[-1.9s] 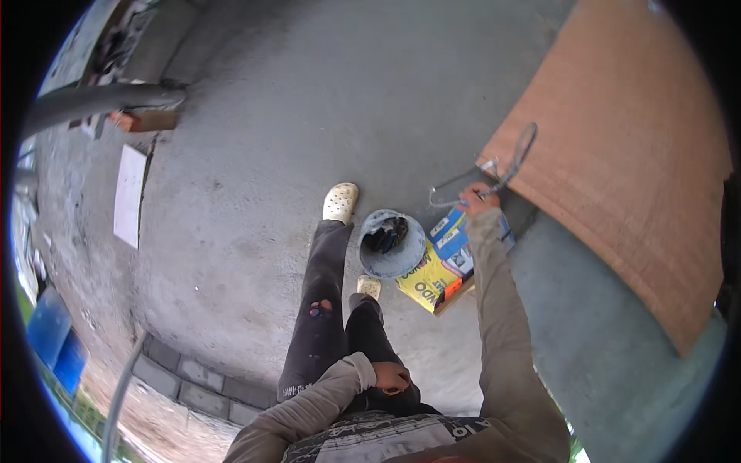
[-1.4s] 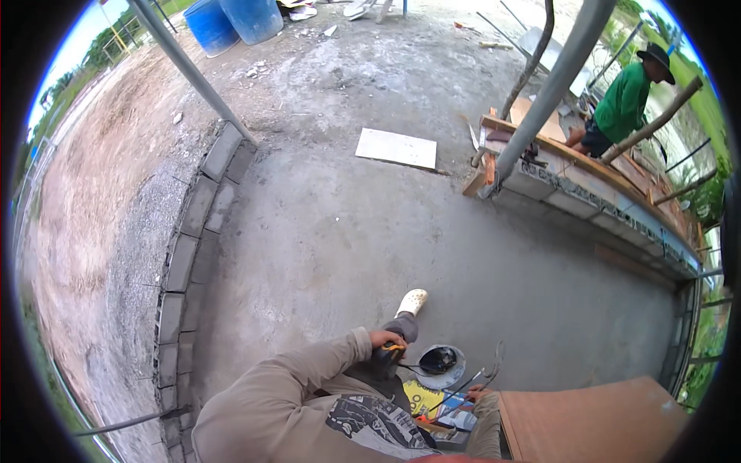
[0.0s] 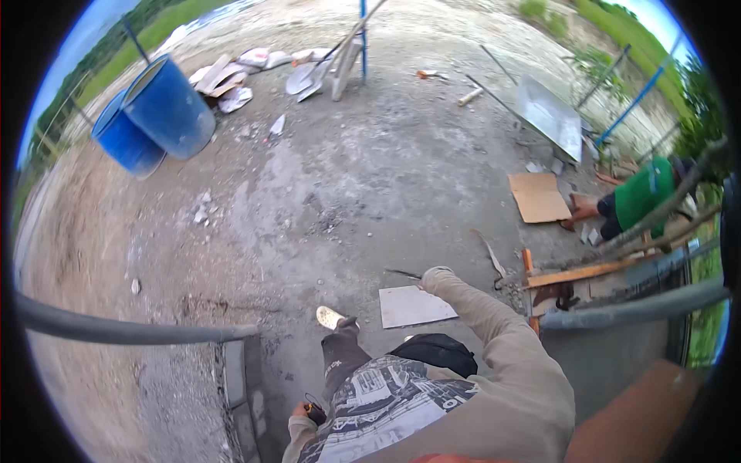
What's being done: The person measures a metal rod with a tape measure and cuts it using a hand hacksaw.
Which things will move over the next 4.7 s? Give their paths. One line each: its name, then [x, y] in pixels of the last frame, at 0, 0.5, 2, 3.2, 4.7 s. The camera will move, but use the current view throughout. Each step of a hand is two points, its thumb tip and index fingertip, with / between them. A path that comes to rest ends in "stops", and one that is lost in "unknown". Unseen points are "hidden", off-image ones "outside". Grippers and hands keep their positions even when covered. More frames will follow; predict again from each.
metal-frame hacksaw: [404, 273] [390, 207] [124, 262] [84, 385] hidden
black and orange tape measure: [315, 413] [269, 320] [141, 347] [113, 426] hidden
left hand: [306, 399]/[313, 399] [268, 316]/[265, 313] [137, 345]/[140, 348] [112, 426]/[112, 425] unknown
right hand: [428, 285]/[429, 287] [385, 226]/[387, 228] [120, 255]/[122, 253] [78, 373]/[82, 377] unknown

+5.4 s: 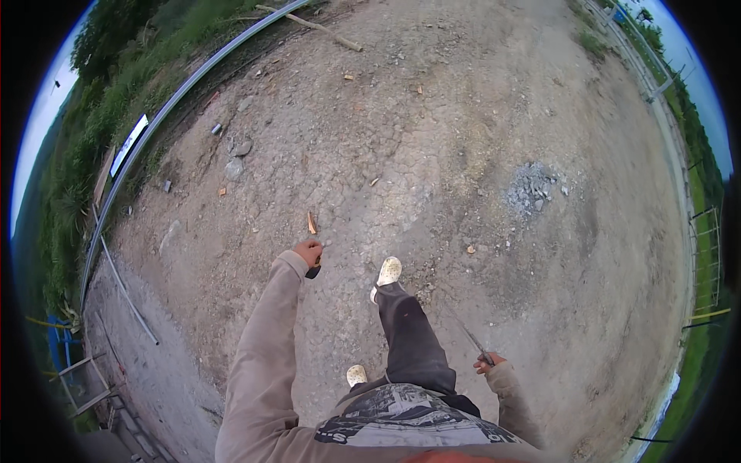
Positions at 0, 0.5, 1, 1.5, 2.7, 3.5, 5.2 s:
metal-frame hacksaw: [472, 338] [436, 151] [441, 59] [440, 17] outside outside outside
black and orange tape measure: [313, 269] [293, 303] [331, 144] [343, 56] outside outside outside
left hand: [320, 249]/[321, 250] [297, 295]/[296, 292] [334, 138]/[335, 140] [348, 50]/[344, 56] outside outside outside
right hand: [480, 362]/[479, 359] [460, 174]/[458, 174] [458, 61]/[459, 66] [447, 16]/[453, 22] outside [326, 23]/[327, 24] [289, 35]/[288, 38]

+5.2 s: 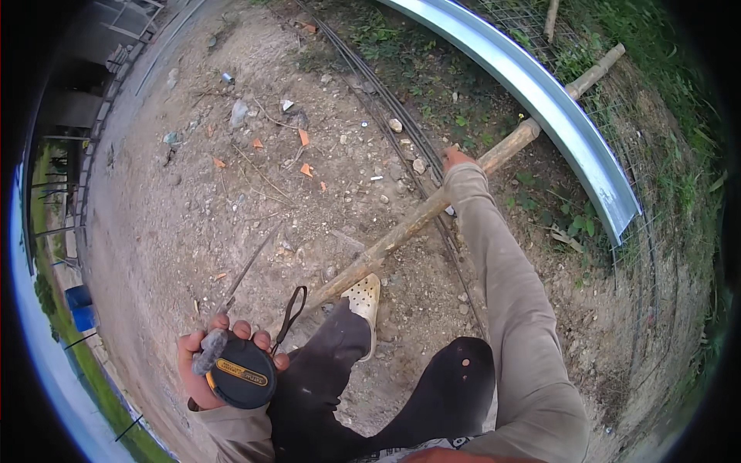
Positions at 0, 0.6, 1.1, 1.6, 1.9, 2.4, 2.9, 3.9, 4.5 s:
metal-frame hacksaw: [232, 295] [173, 280] [202, 216] [209, 250] [174, 314] [159, 387] outside [388, 383] [402, 352]
black and orange tape measure: [242, 373] [223, 342] [195, 321] [216, 352] [216, 399] [240, 440] [316, 453] [384, 374] [389, 343]
long thin metal rod: [376, 87] [396, 80] [409, 98] [340, 165] [306, 155] [330, 109] [411, 132] [408, 141] [514, 415]
left hand: [199, 335]/[225, 325] [197, 316]/[208, 302] [175, 291]/[188, 275] [185, 321]/[198, 307] [183, 375]/[187, 359] [202, 414]/[201, 404] [260, 452]/[292, 443] [352, 361]/[378, 353] [416, 236]/[434, 234]
right hand: [459, 169]/[459, 165] [466, 170]/[468, 170] [451, 176]/[461, 172] [342, 215]/[348, 215] [302, 220]/[307, 220] [348, 182]/[357, 185] [505, 311]/[507, 311] [485, 291]/[494, 284] [531, 455]/[541, 451]

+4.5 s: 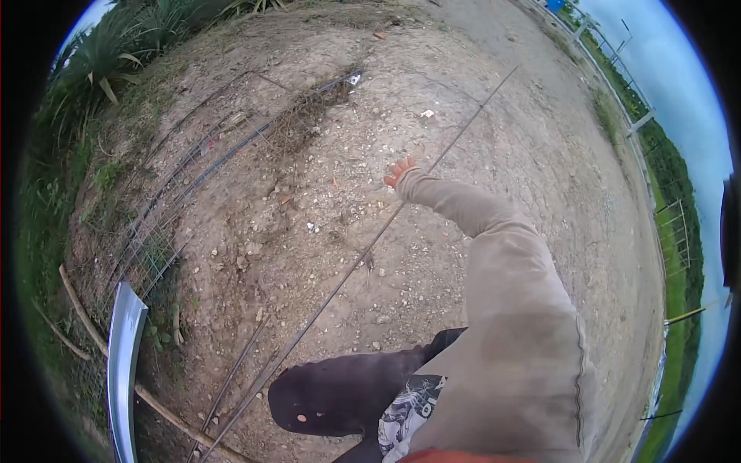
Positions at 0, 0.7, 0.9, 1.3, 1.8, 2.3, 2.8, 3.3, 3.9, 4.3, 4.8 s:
metal-frame hacksaw: outside outside outside outside [235, 348] [298, 252] [291, 246] [298, 245] stops
black and orange tape measure: outside outside outside [277, 444] [308, 417] [276, 419] [297, 423] [295, 427] [278, 456] outside hidden
long thin metal rod: [361, 257] [300, 352] [305, 332] [294, 381] [294, 381] [294, 381] [294, 381] [396, 281] [415, 269] [511, 126] [511, 126]
left hand: outside outside outside [255, 447]/[252, 434] [286, 407]/[293, 402] [252, 416]/[261, 406] [281, 409]/[293, 399] [270, 415]/[285, 407] [256, 453]/[269, 444] outside outside
right hand: [397, 192]/[389, 179] [387, 250]/[386, 242] [413, 187]/[411, 180] [275, 365]/[255, 355] [301, 344]/[287, 330] [330, 289]/[325, 275] [332, 282]/[327, 270] [346, 335]/[347, 331] [287, 393]/[297, 388] outside [622, 272]/[604, 271]

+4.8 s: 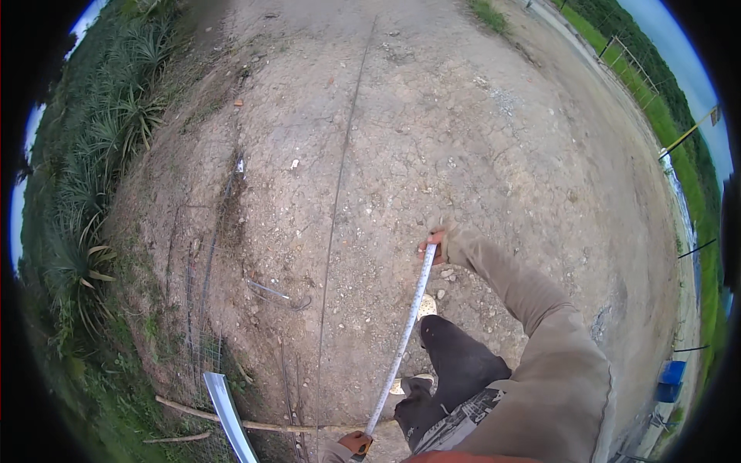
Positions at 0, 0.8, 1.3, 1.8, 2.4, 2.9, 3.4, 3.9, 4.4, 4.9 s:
black and orange tape measure: [361, 446] [379, 260] [360, 145] [373, 70] [378, 58] [373, 77] [362, 133] [358, 156] hidden hidden
left hand: [371, 436]/[370, 436] [383, 256]/[386, 260] [364, 134]/[365, 139] [373, 65]/[375, 68] [380, 54]/[379, 57] [376, 72]/[376, 77] [360, 128]/[360, 131] [357, 154]/[359, 159] [356, 188]/[357, 196] [359, 240]/[360, 248]
right hand: [433, 238]/[433, 234] [408, 160]/[405, 167] [444, 118]/[450, 118] [425, 61]/[430, 63] [422, 50]/[428, 57] [430, 51]/[434, 57] [440, 66]/[436, 62] [444, 78]/[438, 76] [439, 107]/[438, 106] [417, 153]/[413, 153]

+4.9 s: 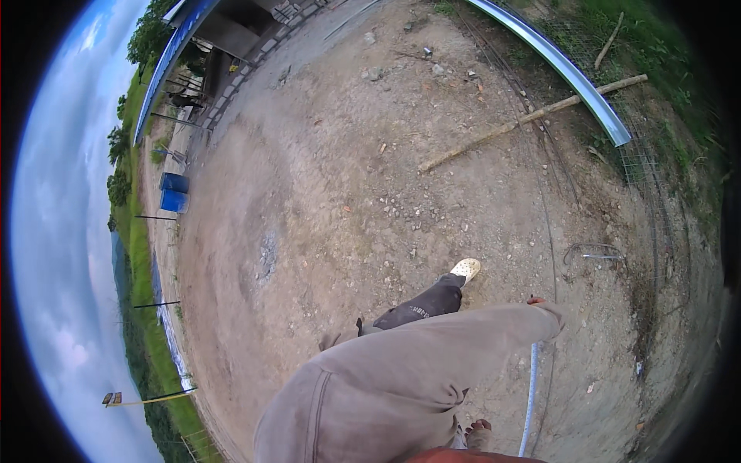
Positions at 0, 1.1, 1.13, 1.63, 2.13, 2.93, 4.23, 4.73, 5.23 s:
metal-frame hacksaw: [593, 253] [593, 253] [593, 253] [593, 253] [593, 253] [590, 282] [526, 196] [509, 180] [501, 169]
black and orange tape measure: hidden hidden hidden hidden [478, 136] [484, 111] [496, 118] [499, 125] [501, 124]
left hand: [529, 335]/[526, 327] [527, 198]/[526, 197] [526, 194]/[526, 193] [512, 162]/[511, 161] [481, 131]/[479, 133] [491, 122]/[489, 122] [502, 127]/[500, 127] [504, 131]/[503, 133] [506, 131]/[506, 129]
right hand: [477, 422]/[480, 421] [494, 251]/[498, 250] [491, 246]/[497, 245] [467, 183]/[472, 183] [467, 152]/[469, 157] [554, 286]/[553, 289] [506, 194]/[508, 199] [480, 175]/[480, 177] [474, 168]/[474, 170]

